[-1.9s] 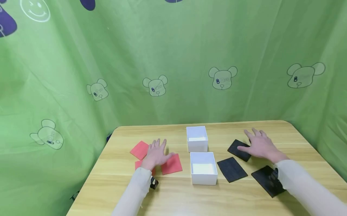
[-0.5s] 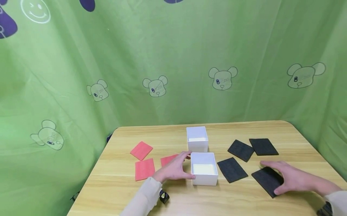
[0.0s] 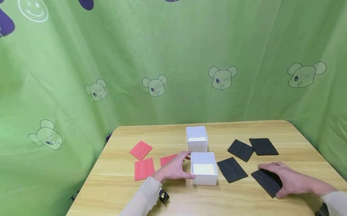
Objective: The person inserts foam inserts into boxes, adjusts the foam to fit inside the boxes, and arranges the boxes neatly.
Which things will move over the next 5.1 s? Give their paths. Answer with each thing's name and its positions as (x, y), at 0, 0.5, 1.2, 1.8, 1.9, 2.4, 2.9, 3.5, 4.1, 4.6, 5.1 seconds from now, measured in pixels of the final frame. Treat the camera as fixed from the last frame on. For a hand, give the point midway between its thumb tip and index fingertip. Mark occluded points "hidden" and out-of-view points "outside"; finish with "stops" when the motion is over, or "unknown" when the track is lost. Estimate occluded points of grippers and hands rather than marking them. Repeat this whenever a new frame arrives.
black foam square: (271, 182) (269, 180) (267, 178) (267, 179) (267, 179) (267, 178) (267, 170) (255, 160) (239, 152) (225, 150) (216, 154)
right hand: (273, 180) (273, 178) (271, 176) (271, 176) (270, 176) (272, 175) (269, 170) (256, 159) (241, 151) (228, 149) (219, 152)

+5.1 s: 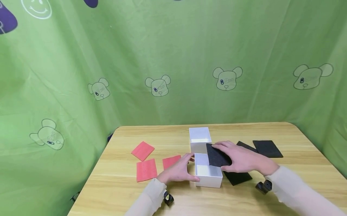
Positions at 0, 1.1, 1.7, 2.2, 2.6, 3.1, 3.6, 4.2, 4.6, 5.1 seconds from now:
black foam square: (220, 156) (210, 164) stops
right hand: (224, 154) (215, 162) (213, 163) (213, 163) (212, 163) (210, 164) (211, 164) (216, 164) (221, 164) (223, 164)

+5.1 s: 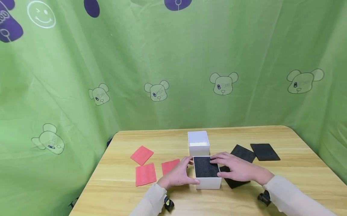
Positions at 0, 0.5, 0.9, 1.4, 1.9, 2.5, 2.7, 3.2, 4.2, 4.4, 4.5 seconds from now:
right hand: (221, 166) (217, 166) (215, 166) (214, 167) (213, 167) (216, 165) (219, 162) (223, 160) (225, 158) (227, 159) (230, 161)

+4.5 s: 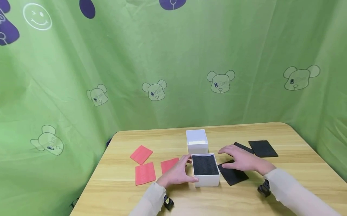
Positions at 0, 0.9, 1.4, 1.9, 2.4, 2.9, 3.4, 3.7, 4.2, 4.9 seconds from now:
black foam square: (233, 173) (232, 173) (234, 173) (235, 172) (235, 171) (235, 172) (235, 171) (234, 165) (229, 157) (211, 159)
right hand: (228, 158) (232, 170) (235, 171) (236, 170) (237, 169) (238, 171) (239, 169) (237, 164) (234, 156) (216, 158)

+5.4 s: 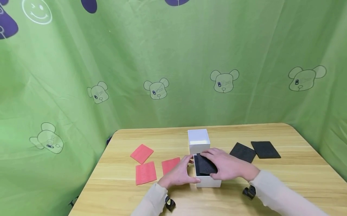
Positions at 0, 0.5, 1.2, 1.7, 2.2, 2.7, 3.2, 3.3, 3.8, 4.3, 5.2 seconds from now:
right hand: (213, 162) (210, 163) (208, 165) (208, 165) (211, 166) (212, 167) (217, 167) (218, 167) (221, 167) stops

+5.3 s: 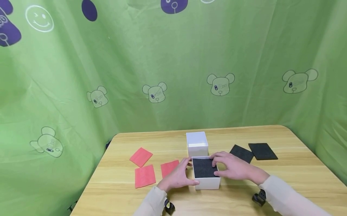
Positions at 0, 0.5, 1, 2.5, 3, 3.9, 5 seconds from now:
right hand: (222, 169) (232, 158) (239, 156) (245, 156) (245, 156) (240, 158) (240, 155)

